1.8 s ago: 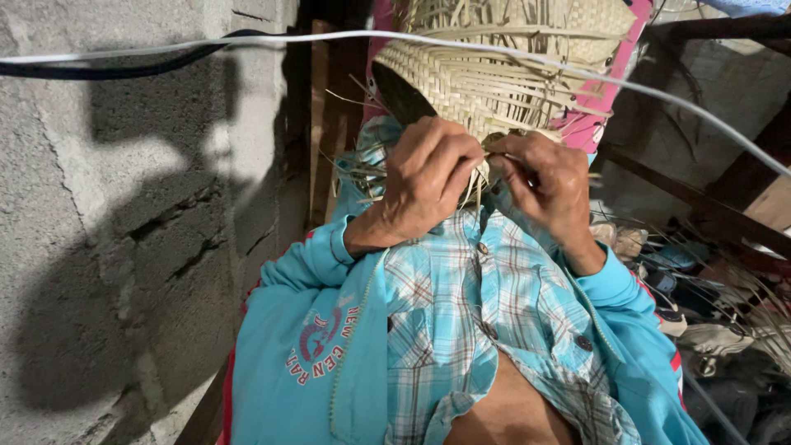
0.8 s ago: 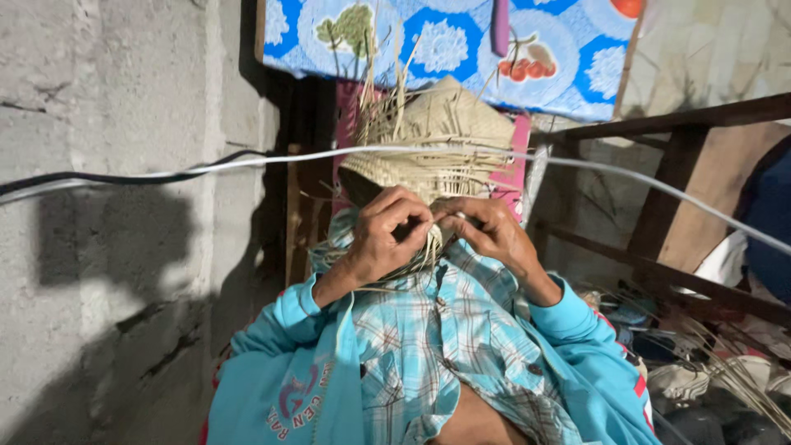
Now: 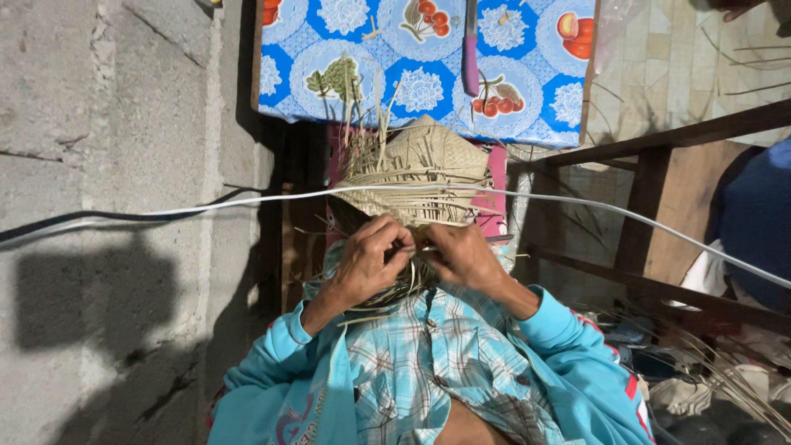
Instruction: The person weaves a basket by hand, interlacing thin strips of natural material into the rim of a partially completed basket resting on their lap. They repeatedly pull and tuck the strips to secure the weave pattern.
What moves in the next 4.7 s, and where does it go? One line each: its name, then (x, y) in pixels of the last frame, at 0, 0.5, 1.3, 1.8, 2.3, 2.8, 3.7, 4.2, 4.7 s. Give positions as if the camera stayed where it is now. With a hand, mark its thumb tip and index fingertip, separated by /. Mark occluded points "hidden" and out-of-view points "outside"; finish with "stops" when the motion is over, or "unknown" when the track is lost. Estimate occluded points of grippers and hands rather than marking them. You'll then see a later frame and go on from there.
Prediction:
partly woven straw basket: (414, 183) (424, 181) (415, 181) (408, 184) (409, 185) (415, 188) (578, 182) (482, 195) (457, 196)
thin metal weaving tool: hidden hidden hidden hidden hidden hidden hidden (480, 253) (462, 251)
left hand: (411, 249)/(405, 240) (416, 249)/(409, 239) (399, 236)/(397, 231) (395, 236)/(387, 233) (385, 251)/(382, 248) (387, 252)/(390, 245) (527, 231)/(534, 225) (453, 256)/(452, 249) (436, 250)/(433, 245)
right hand: (426, 254)/(424, 237) (421, 254)/(424, 238) (423, 256)/(424, 237) (421, 255)/(418, 242) (419, 255)/(417, 243) (416, 256)/(413, 247) (542, 245)/(537, 234) (462, 258)/(461, 254) (447, 259)/(439, 250)

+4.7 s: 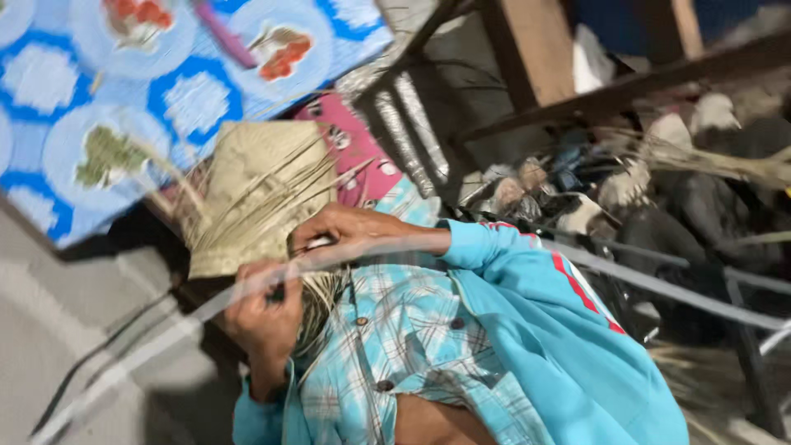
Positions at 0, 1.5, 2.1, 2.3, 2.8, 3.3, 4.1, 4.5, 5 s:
partly woven straw basket: (263, 201) (235, 212) (217, 231) (218, 239) (195, 263) stops
thin straw weaving strip: hidden hidden hidden hidden hidden (287, 328) (283, 331) (264, 347) (270, 346)
thin metal weaving tool: (319, 242) (353, 256) (328, 259) (348, 252) (331, 305) (327, 289) (320, 263) (307, 263) (308, 254)
left hand: (292, 265)/(283, 266) (258, 268)/(252, 263) (258, 285)/(221, 283) (238, 294)/(201, 294) (262, 305)/(198, 311) (234, 302)/(196, 303) (234, 302)/(198, 299) (223, 309)/(200, 303) (227, 308)/(212, 292)
right hand: (307, 266)/(299, 260) (310, 267)/(306, 259) (299, 278)/(283, 273) (317, 262)/(307, 263) (325, 321)/(328, 316) (282, 279)/(270, 283) (286, 277)/(263, 288) (264, 283)/(260, 288) (270, 278)/(262, 284)

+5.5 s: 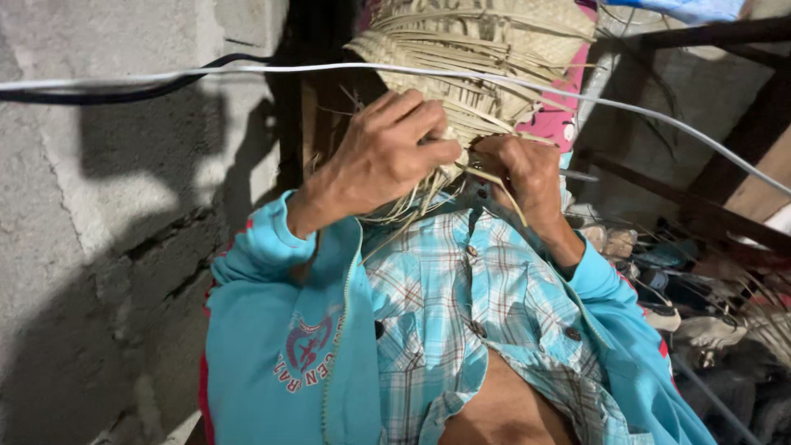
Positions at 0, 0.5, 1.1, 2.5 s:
thin straw weaving strip: (492, 180) (381, 164) hidden hidden
thin metal weaving tool: (564, 173) (566, 177) (555, 177) (542, 177)
left hand: (444, 144)/(454, 148) (286, 175)/(296, 182) (441, 139)/(434, 138) (458, 140)/(452, 135)

